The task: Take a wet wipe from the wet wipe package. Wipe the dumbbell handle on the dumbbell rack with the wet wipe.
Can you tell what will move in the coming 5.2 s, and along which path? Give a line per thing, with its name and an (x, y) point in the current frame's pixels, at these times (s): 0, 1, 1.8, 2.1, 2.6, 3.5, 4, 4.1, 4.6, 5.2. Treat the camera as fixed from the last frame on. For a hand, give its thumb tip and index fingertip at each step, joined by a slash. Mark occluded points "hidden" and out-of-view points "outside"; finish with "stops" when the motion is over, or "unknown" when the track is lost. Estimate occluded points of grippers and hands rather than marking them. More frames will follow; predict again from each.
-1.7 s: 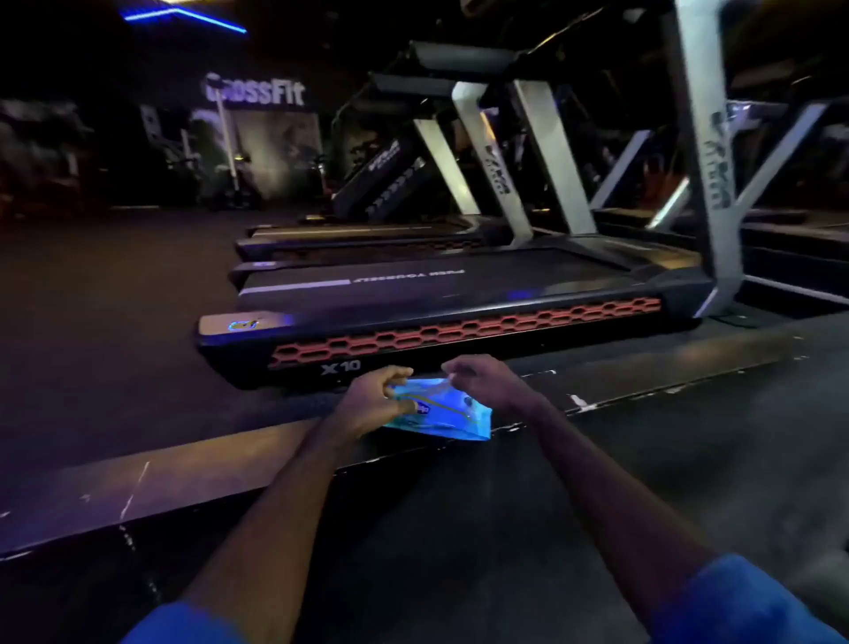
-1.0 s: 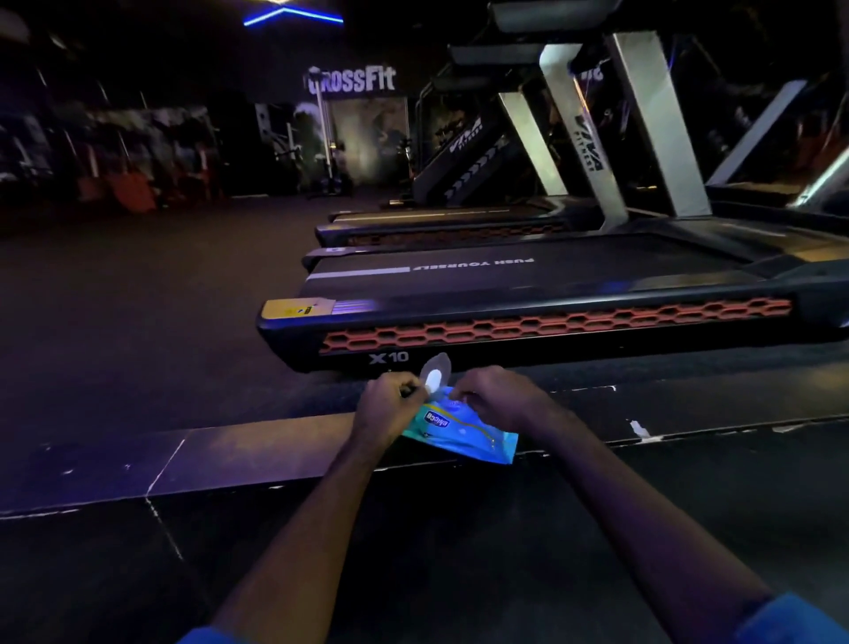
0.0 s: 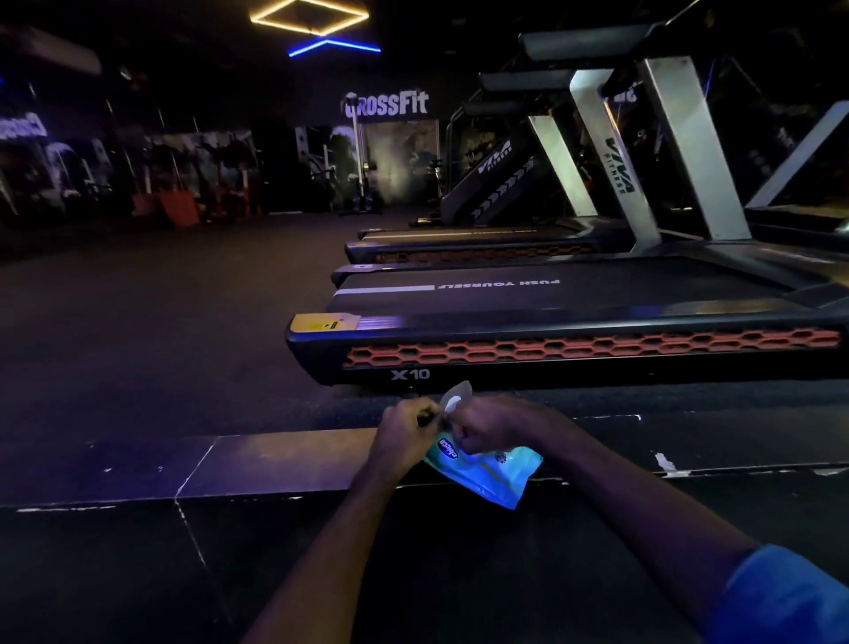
blue wet wipe package: (480, 465) (471, 471) (468, 468) (468, 463) (469, 457) (462, 450) (427, 463) (423, 464) (404, 458) (404, 458)
white wet wipe: hidden hidden hidden hidden hidden (471, 405) (466, 389) (465, 397) (494, 375) (682, 443)
left hand: (443, 419)/(440, 423) (443, 427)/(441, 422) (454, 441)/(450, 428) (456, 431)/(452, 424) (459, 421)/(454, 416) (473, 431)/(459, 414) (456, 399)/(453, 404) (463, 400)/(458, 408) (460, 413)/(463, 408) (660, 424)/(656, 434)
right hand: (471, 440)/(475, 441) (463, 442)/(459, 445) (464, 422)/(464, 425) (465, 426)/(463, 427) (473, 422)/(473, 418) (484, 393)/(476, 388) (457, 444)/(466, 380) (446, 453)/(469, 387) (504, 379)/(503, 401) (706, 456)/(703, 442)

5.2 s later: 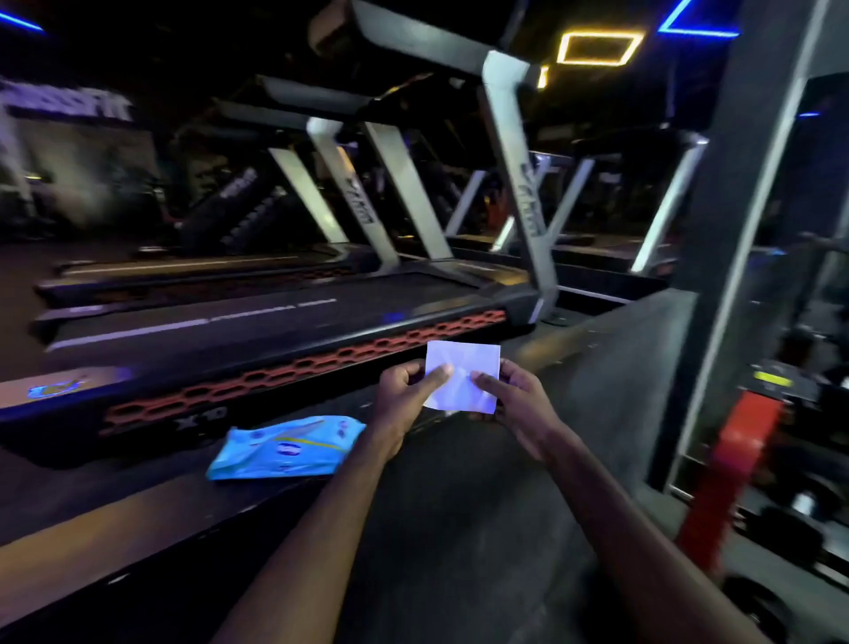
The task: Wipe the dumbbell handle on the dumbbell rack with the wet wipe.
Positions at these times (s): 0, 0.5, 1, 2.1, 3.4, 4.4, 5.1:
white wet wipe: (462, 377) outside hidden hidden hidden hidden hidden
left hand: (449, 370)/(447, 377) outside unknown
right hand: (474, 378)/(470, 373) outside unknown

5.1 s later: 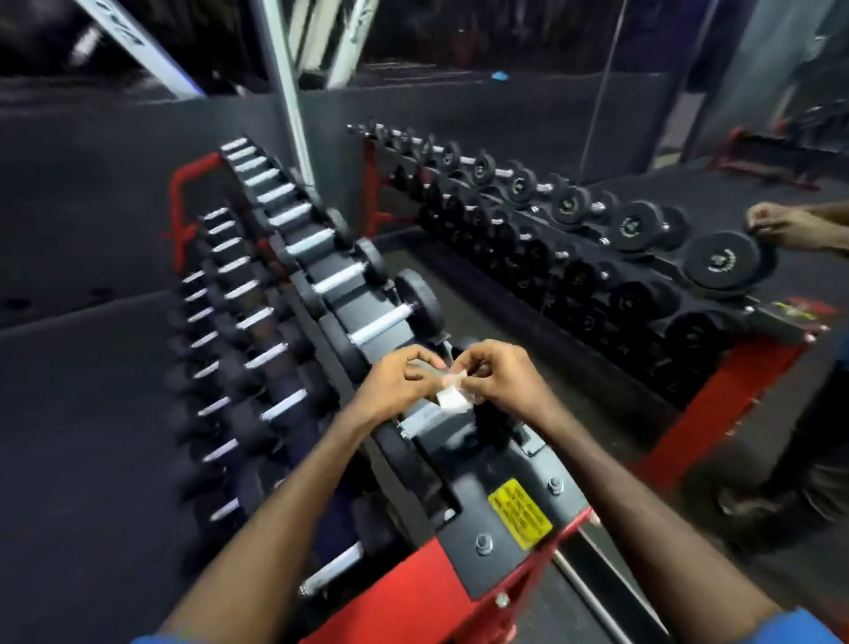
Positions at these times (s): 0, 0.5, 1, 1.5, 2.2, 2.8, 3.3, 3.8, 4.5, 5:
white wet wipe: (452, 393) (421, 406) (417, 407) (423, 403) hidden hidden (427, 406) (445, 407) (430, 429) (441, 404)
left hand: (448, 383)/(441, 375) (424, 403)/(421, 403) (385, 397)/(390, 387) stops
right hand: (467, 390)/(457, 379) (440, 406)/(432, 401) (421, 440)/(408, 417) (431, 436)/(419, 406) (442, 415)/(436, 404) (428, 426)/(414, 409) (435, 439)/(423, 403) (446, 432)/(444, 404) (434, 429)/(434, 422) (446, 424)/(443, 401)

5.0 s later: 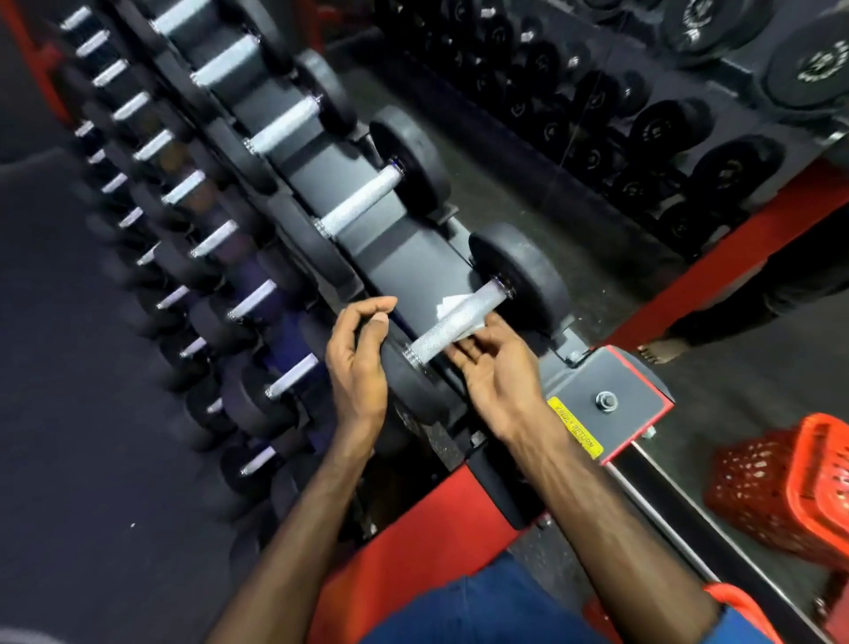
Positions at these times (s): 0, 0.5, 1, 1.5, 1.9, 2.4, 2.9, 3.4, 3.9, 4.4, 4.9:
white wet wipe: (459, 315) (471, 298) (471, 297) (466, 308) (458, 315) (450, 319) (466, 332) (451, 336) (455, 340) (367, 204) (330, 215)
left hand: (381, 321)/(395, 308) (380, 321)/(394, 305) (380, 321)/(392, 305) (379, 321)/(391, 305) (381, 321)/(393, 305) (378, 322)/(390, 306) (380, 323)/(391, 306) (379, 321)/(393, 305) (379, 321)/(392, 305) (283, 212)/(283, 195) (294, 198)/(309, 173)
right hand: (468, 341)/(461, 310) (473, 331)/(480, 316) (454, 325)/(457, 308) (458, 290)/(463, 281) (455, 298)/(454, 291) (445, 308)/(450, 297) (474, 348)/(462, 325) (450, 330)/(462, 340) (450, 327)/(480, 331) (358, 196)/(380, 183) (336, 204)/(348, 204)

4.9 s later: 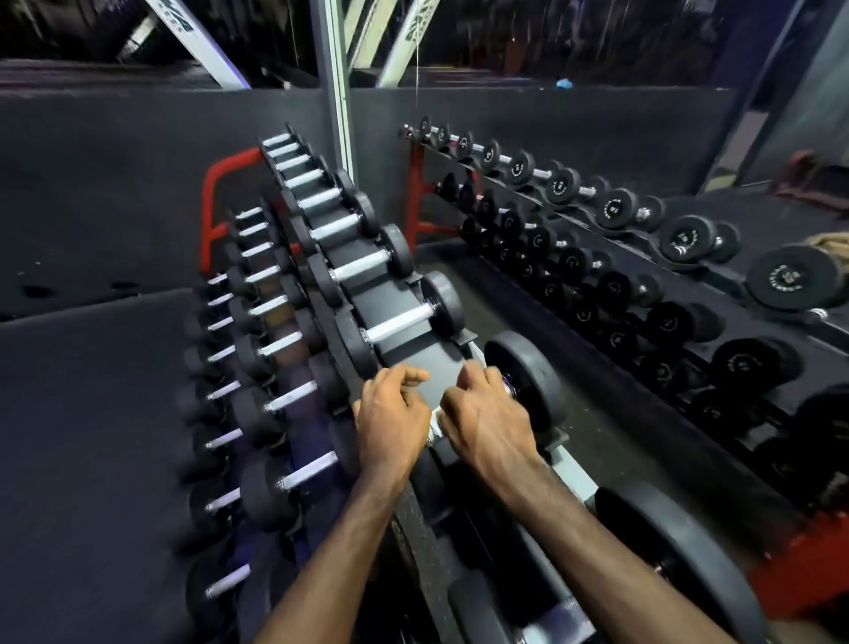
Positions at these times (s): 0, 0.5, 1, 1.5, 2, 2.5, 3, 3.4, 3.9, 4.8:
white wet wipe: (436, 422) (445, 412) (454, 401) (460, 399) (457, 399) (448, 406) (439, 413) (452, 426) (466, 424) (492, 413)
right hand: (445, 413)/(457, 414) (461, 431)/(444, 406) (476, 438)/(451, 393) (480, 443)/(457, 404) (473, 438)/(456, 412) (464, 429)/(452, 404) (451, 431)/(437, 420) (457, 431)/(461, 425) (458, 437)/(473, 427) (481, 440)/(480, 401)

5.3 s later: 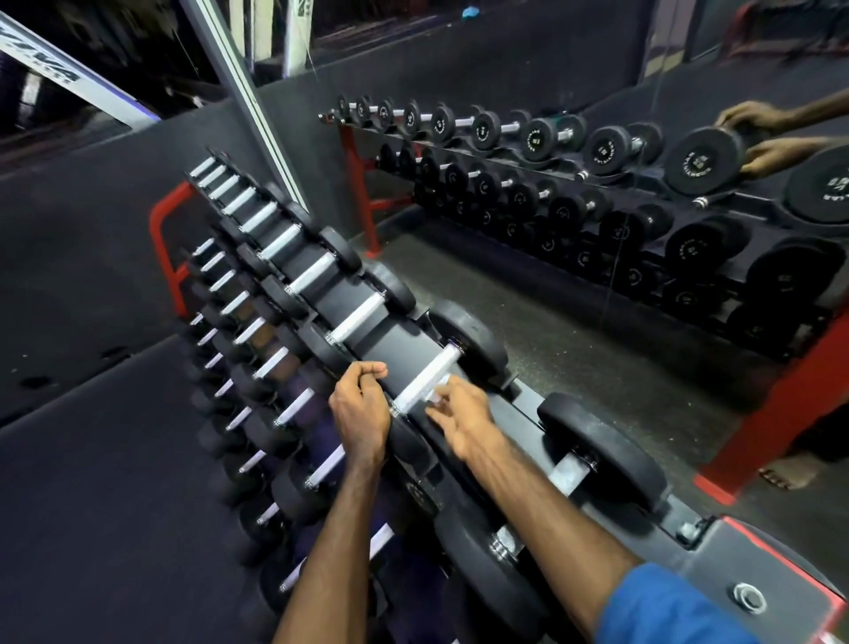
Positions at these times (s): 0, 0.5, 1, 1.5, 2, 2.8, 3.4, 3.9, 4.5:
white wet wipe: (436, 389) (425, 370) (427, 374) (422, 380) (413, 391) (423, 381) (421, 387) (428, 364) (418, 399)
right hand: (429, 396)/(431, 380) (414, 360)/(422, 362) (413, 364)/(423, 361) (416, 370)/(418, 368) (407, 382)/(411, 379) (413, 372)/(422, 368) (402, 387)/(413, 380) (422, 375)/(430, 368) (413, 405)/(421, 401)

